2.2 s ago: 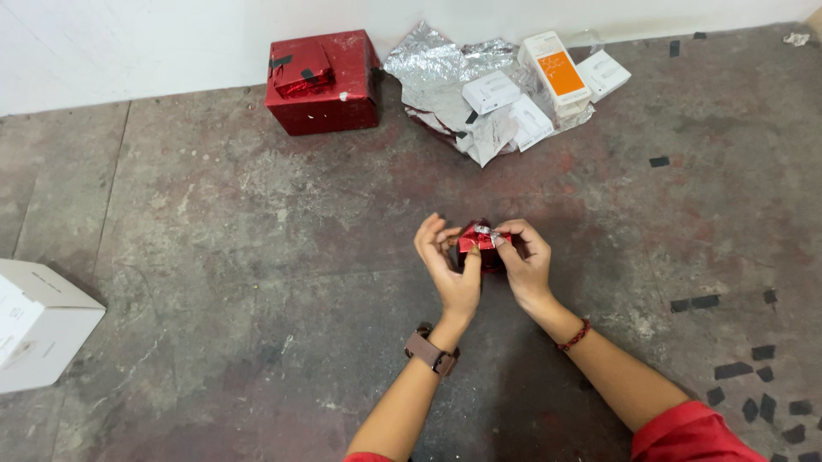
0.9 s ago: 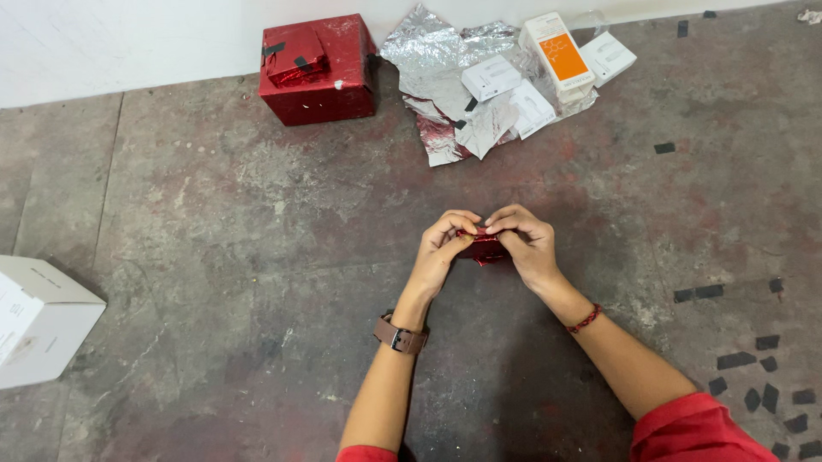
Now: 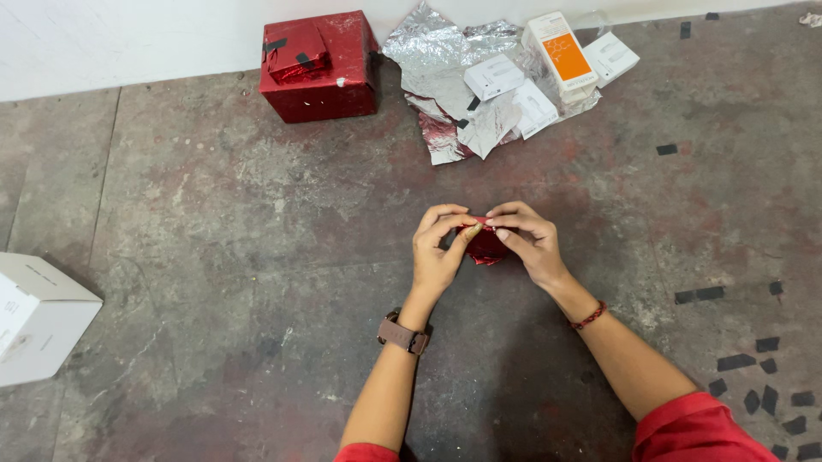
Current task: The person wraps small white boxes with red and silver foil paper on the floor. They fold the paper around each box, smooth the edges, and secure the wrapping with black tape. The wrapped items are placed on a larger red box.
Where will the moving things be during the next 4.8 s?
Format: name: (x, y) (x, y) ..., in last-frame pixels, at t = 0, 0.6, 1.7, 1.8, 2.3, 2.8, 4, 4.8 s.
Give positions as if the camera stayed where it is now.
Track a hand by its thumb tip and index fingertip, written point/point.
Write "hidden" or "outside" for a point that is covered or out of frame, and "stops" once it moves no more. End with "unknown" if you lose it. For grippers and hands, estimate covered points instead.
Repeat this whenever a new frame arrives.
piece of black tape: (767, 344) (767, 344) (767, 344) (767, 344) (767, 344) (767, 344) (769, 343) (517, 239)
right hand: (500, 231)/(491, 223) (508, 230)/(496, 208) (503, 226)/(498, 215) (503, 227)/(499, 216) (506, 224)/(500, 216) (522, 247)/(500, 218) (767, 357)/(780, 357) (532, 239)/(524, 229)

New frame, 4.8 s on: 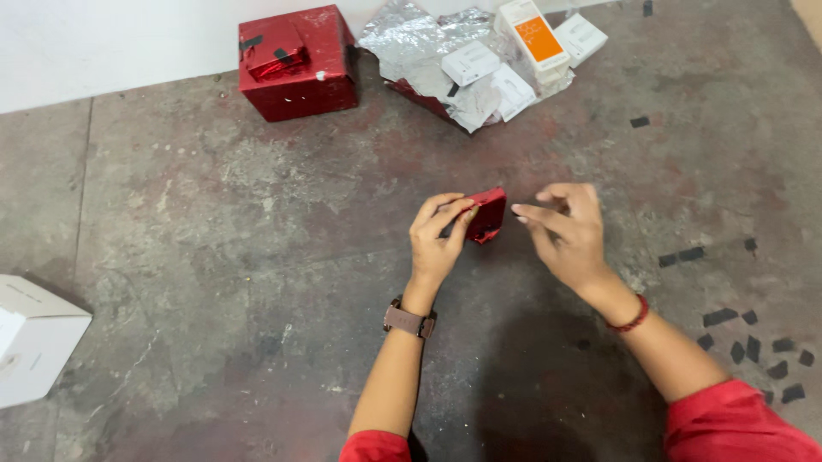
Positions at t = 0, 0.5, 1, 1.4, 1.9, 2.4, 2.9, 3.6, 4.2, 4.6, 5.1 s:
small box wrapped in red foil: (484, 214) (480, 214) (479, 216) (488, 217) (490, 216) (491, 215) (493, 216) (481, 196) (477, 198) (479, 199) (471, 207)
piece of black tape: (518, 213) (507, 212) (498, 211) (491, 211) (493, 205) (494, 200) (497, 201) (462, 183) hidden hidden hidden
left hand: (472, 210)/(469, 199) (473, 213)/(473, 200) (471, 211)/(473, 200) (474, 214)/(476, 201) (477, 216)/(477, 202) (476, 216)/(479, 201) (479, 214)/(480, 199) (451, 200)/(433, 173) (464, 206)/(451, 191) (470, 219)/(456, 185) (453, 207)/(454, 190)
right hand: (528, 216)/(520, 206) (490, 211)/(487, 199) (492, 229)/(484, 207) (503, 200)/(493, 200) (490, 208)/(492, 185) (488, 213)/(492, 183) (492, 217)/(498, 179) (496, 213)/(501, 178) (525, 200)/(519, 160) (497, 216)/(496, 194) (487, 221)/(484, 201)

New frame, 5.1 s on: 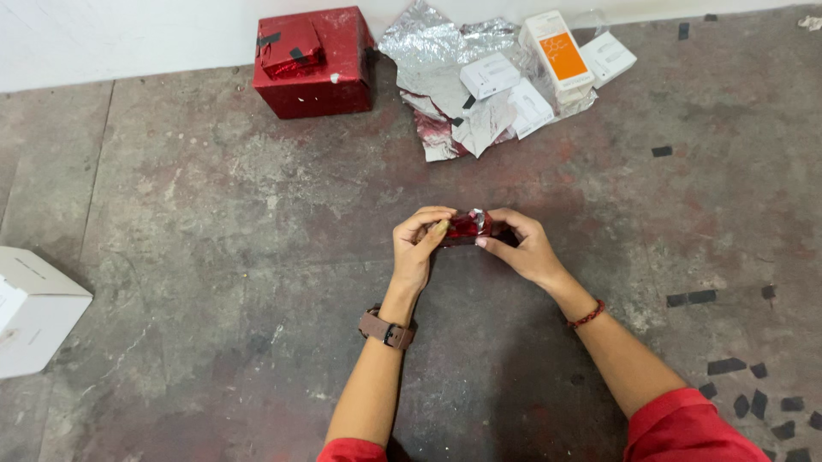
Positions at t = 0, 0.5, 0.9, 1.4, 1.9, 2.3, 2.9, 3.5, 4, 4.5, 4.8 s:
left hand: (447, 225)/(449, 209) (456, 230)/(458, 219) (467, 239)/(468, 221) (468, 238)/(470, 226) (476, 239)/(470, 220) (472, 234)/(470, 227) (468, 233)/(454, 223) stops
right hand: (481, 243)/(479, 222) (479, 242)/(478, 219) (482, 241)/(483, 220) (485, 236)/(482, 227) (485, 235)/(482, 228) (494, 233)/(500, 217) (491, 231)/(502, 226) (481, 241)/(482, 227) (486, 236)/(481, 227) (488, 236)/(496, 231) (483, 240)/(487, 232)

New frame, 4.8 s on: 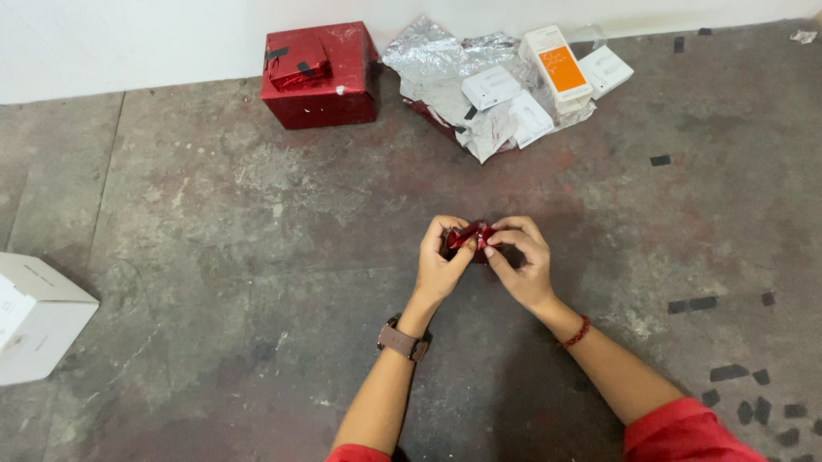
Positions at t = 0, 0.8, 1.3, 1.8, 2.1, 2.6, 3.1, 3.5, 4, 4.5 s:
right hand: (488, 247)/(492, 239) (485, 246)/(484, 239) (488, 243)/(495, 222) (497, 239)/(499, 232) (496, 239)/(496, 231) (493, 239)/(493, 234) (492, 241)/(488, 233) (492, 242)/(487, 236) (492, 239)/(485, 229) (493, 240)/(486, 227)

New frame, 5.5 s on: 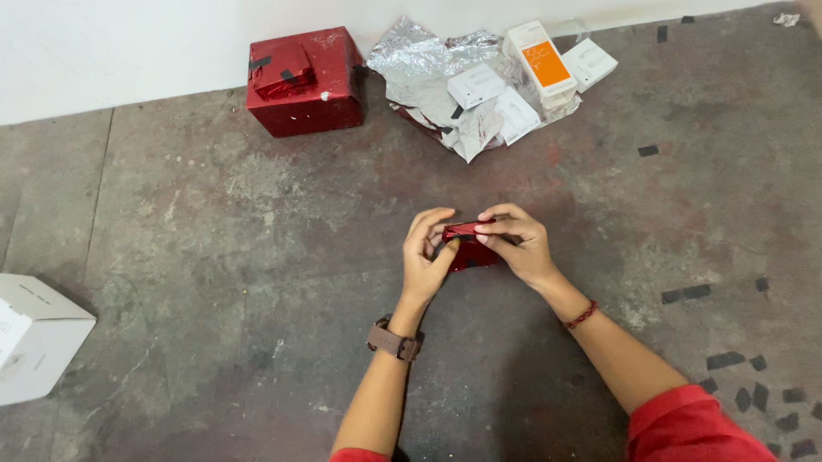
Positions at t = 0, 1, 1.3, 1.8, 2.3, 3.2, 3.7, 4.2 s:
short piece of black tape: (762, 285) (762, 285) (762, 285) (762, 285) (762, 285) (762, 285) (749, 284) (718, 276)
left hand: (455, 240)/(454, 214) (457, 242)/(461, 231) (459, 242)/(463, 233) (466, 230)/(456, 219) (468, 233)/(456, 224) stops
right hand: (482, 237)/(478, 227) (481, 231)/(476, 225) (481, 232)/(484, 218) (480, 237)/(495, 219) (481, 236)/(490, 213) (794, 309)/(795, 292) (767, 302)/(773, 298) (743, 267)/(750, 274)

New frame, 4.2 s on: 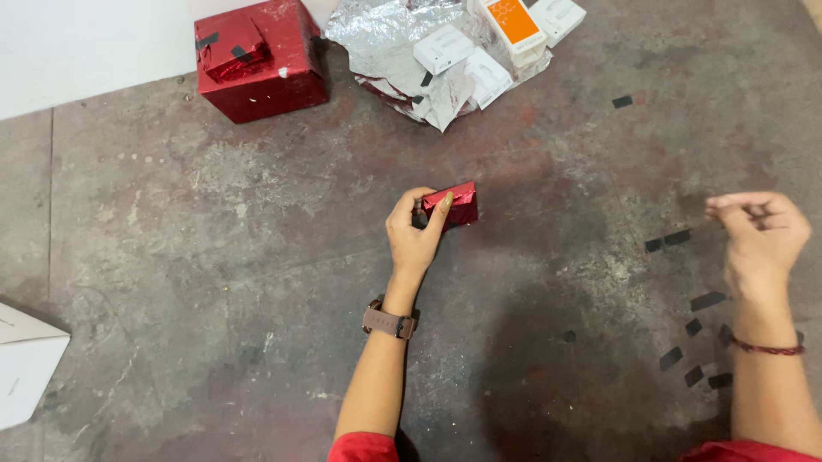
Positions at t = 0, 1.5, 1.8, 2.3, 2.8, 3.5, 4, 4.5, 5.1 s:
short piece of black tape: (710, 212) (547, 203) (444, 199) (437, 191) (442, 194) (451, 198) stops
right hand: (725, 202)/(732, 208) (562, 213)/(561, 197) (467, 203)/(464, 196) (459, 206)/(453, 197) (468, 218)/(457, 207) (460, 205)/(460, 183) (462, 209)/(460, 182) stops

